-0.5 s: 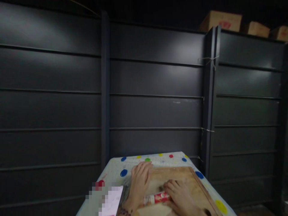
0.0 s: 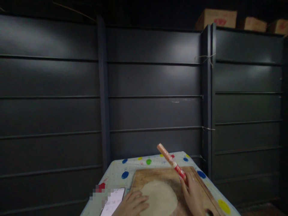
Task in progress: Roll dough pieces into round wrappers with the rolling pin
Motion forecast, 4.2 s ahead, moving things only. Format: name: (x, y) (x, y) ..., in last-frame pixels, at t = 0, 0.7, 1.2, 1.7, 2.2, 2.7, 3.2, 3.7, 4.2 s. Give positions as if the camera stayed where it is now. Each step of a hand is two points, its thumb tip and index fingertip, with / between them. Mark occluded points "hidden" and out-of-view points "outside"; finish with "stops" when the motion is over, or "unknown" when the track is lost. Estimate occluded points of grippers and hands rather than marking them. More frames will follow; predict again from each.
wooden rolling pin with red label: (175, 165) (175, 165) (175, 165) (175, 165) (177, 163) (180, 161) (171, 167) (159, 191) (157, 187)
flat round dough wrapper: (158, 199) (159, 197) (159, 197) (159, 196) (163, 187) (157, 191) stops
left hand: outside/(149, 207) outside/(156, 203) unknown
right hand: (182, 178)/(179, 176) (182, 177)/(178, 174) (182, 178)/(181, 176) (182, 177)/(182, 177) (184, 176)/(183, 173) (187, 175)/(185, 172) (179, 180)/(178, 176) (171, 188)/(168, 184) (170, 173)/(166, 171)

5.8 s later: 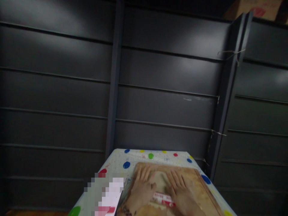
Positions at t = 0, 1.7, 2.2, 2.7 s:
wooden rolling pin with red label: (160, 199) (183, 158) (180, 162) (180, 162)
right hand: (170, 190)/(165, 177) (191, 172)/(189, 167) (189, 175)/(188, 172) (189, 174)/(188, 170)

